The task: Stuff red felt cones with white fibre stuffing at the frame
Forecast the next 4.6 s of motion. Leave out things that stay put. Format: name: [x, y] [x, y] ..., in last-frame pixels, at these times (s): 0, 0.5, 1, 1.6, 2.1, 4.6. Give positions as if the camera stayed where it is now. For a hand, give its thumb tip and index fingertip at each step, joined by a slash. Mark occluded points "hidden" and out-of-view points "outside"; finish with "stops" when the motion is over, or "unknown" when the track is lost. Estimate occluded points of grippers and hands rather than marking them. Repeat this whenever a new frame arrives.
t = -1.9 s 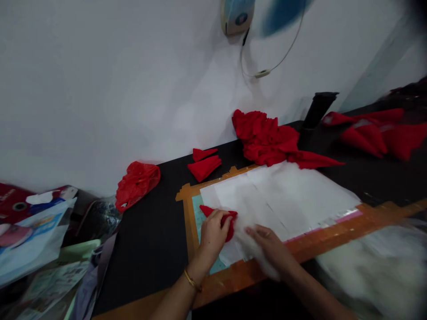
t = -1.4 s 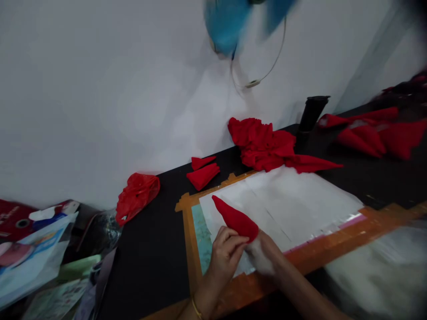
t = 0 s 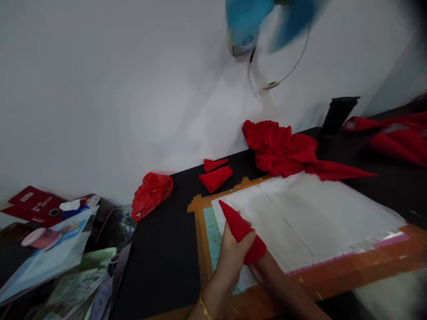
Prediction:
red felt cone: [243, 233] [238, 234] [251, 245] [245, 242] [239, 238] [237, 249]
left hand: [254, 230]/[239, 214] [235, 219]/[232, 216] [263, 241]/[248, 229] [252, 234]/[239, 223] [236, 224]/[225, 215] [229, 225]/[229, 222]

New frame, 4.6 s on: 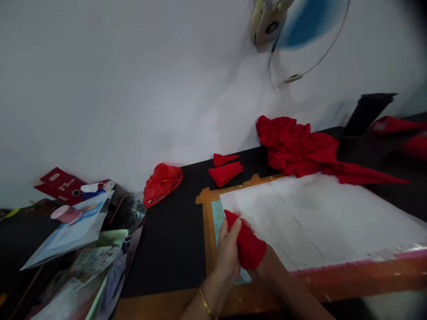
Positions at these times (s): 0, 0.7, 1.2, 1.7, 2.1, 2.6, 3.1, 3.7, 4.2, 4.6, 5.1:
red felt cone: [246, 242] [230, 226] [234, 230] [239, 234] [232, 225] [228, 221] [228, 220] [225, 219] [226, 223] [204, 211] [218, 214]
large wad of white fibre stuffing: hidden [249, 238] [249, 238] [249, 237] [248, 237] [239, 229] [240, 228] [251, 224] [246, 226] [220, 211] [236, 211]
left hand: [239, 218]/[238, 215] [217, 209]/[224, 210] [224, 213]/[233, 210] [229, 215]/[234, 212] [225, 212]/[234, 210] [231, 216]/[231, 214] [231, 216]/[231, 213] [237, 220]/[234, 214] [239, 225]/[236, 220] [213, 208]/[215, 203] [227, 213]/[227, 207]

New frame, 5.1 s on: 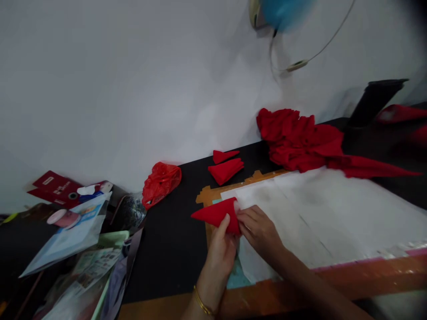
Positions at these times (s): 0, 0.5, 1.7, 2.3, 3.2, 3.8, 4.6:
red felt cone: [220, 215] [228, 222] [237, 223] [235, 221] [233, 221] [234, 222] [227, 216]
large wad of white fibre stuffing: [238, 211] [244, 229] [241, 236] [242, 234] [240, 235] [239, 235] hidden
left hand: [229, 214]/[229, 207] [233, 218]/[246, 221] [233, 245]/[229, 223] [246, 248]/[243, 223] [232, 239]/[233, 223] [232, 241]/[226, 220] [229, 236]/[233, 233]
right hand: [237, 223]/[234, 229] [247, 216]/[242, 206] [257, 236]/[249, 225] [262, 237]/[249, 233] [247, 235]/[238, 227] [247, 237]/[243, 218] [242, 233]/[237, 235]

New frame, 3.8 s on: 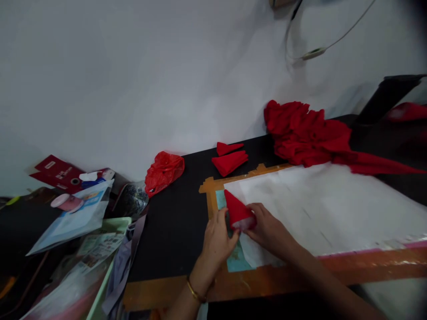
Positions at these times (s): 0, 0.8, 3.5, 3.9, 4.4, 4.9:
red felt cone: [238, 212] [230, 206] hidden hidden hidden hidden
red felt cone: [229, 163] [229, 163] [231, 180] [249, 197] [250, 198] [251, 201]
left hand: [235, 229]/[230, 209] [231, 224]/[236, 222] [208, 236]/[216, 232] [246, 211]/[251, 204] [254, 206]/[257, 204] [269, 190]/[267, 179]
right hand: [250, 226]/[246, 208] [245, 222]/[240, 224] [241, 178]/[237, 179] [290, 200]/[279, 196] [327, 185]/[315, 183] [311, 191]/[303, 188]

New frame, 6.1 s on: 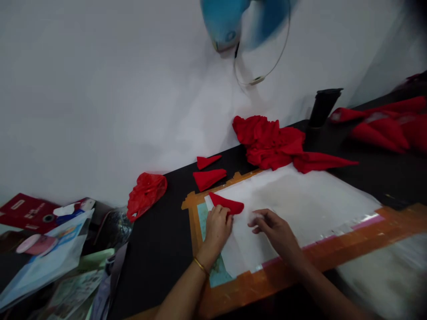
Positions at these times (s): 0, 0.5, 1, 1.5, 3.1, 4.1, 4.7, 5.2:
red felt cone: [228, 204] [227, 208] [224, 210] [227, 219] [228, 241] [238, 250] [229, 247] [246, 233]
small tuft of white fibre stuffing: [255, 218] [246, 212] hidden hidden hidden hidden hidden hidden
left hand: [230, 216]/[233, 213] [228, 220]/[236, 218] [233, 215]/[235, 216] [207, 209]/[199, 201] [218, 213]/[213, 211] [230, 225]/[229, 221] [213, 216]/[221, 217] unknown
right hand: [254, 217]/[252, 217] [246, 212]/[245, 211] [236, 220]/[235, 221] unknown

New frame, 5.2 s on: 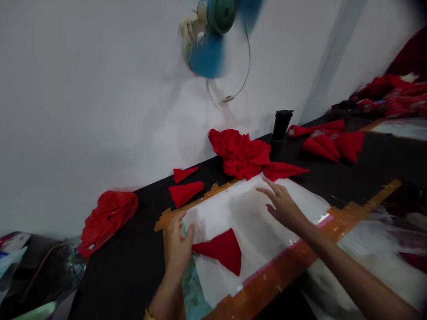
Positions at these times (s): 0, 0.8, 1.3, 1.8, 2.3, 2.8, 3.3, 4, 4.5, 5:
wad of white fibre stuffing: hidden [236, 207] [233, 209] [237, 212] [238, 209] [240, 215] [236, 216] [233, 214] stops
right hand: [267, 206]/[255, 194] [248, 205]/[247, 196] [250, 208]/[247, 204] [244, 206]/[241, 205] [249, 214]/[244, 195] [250, 213]/[245, 212] [243, 217]/[237, 213] [245, 215]/[241, 215] [243, 212]/[240, 213] [239, 214]/[237, 209]

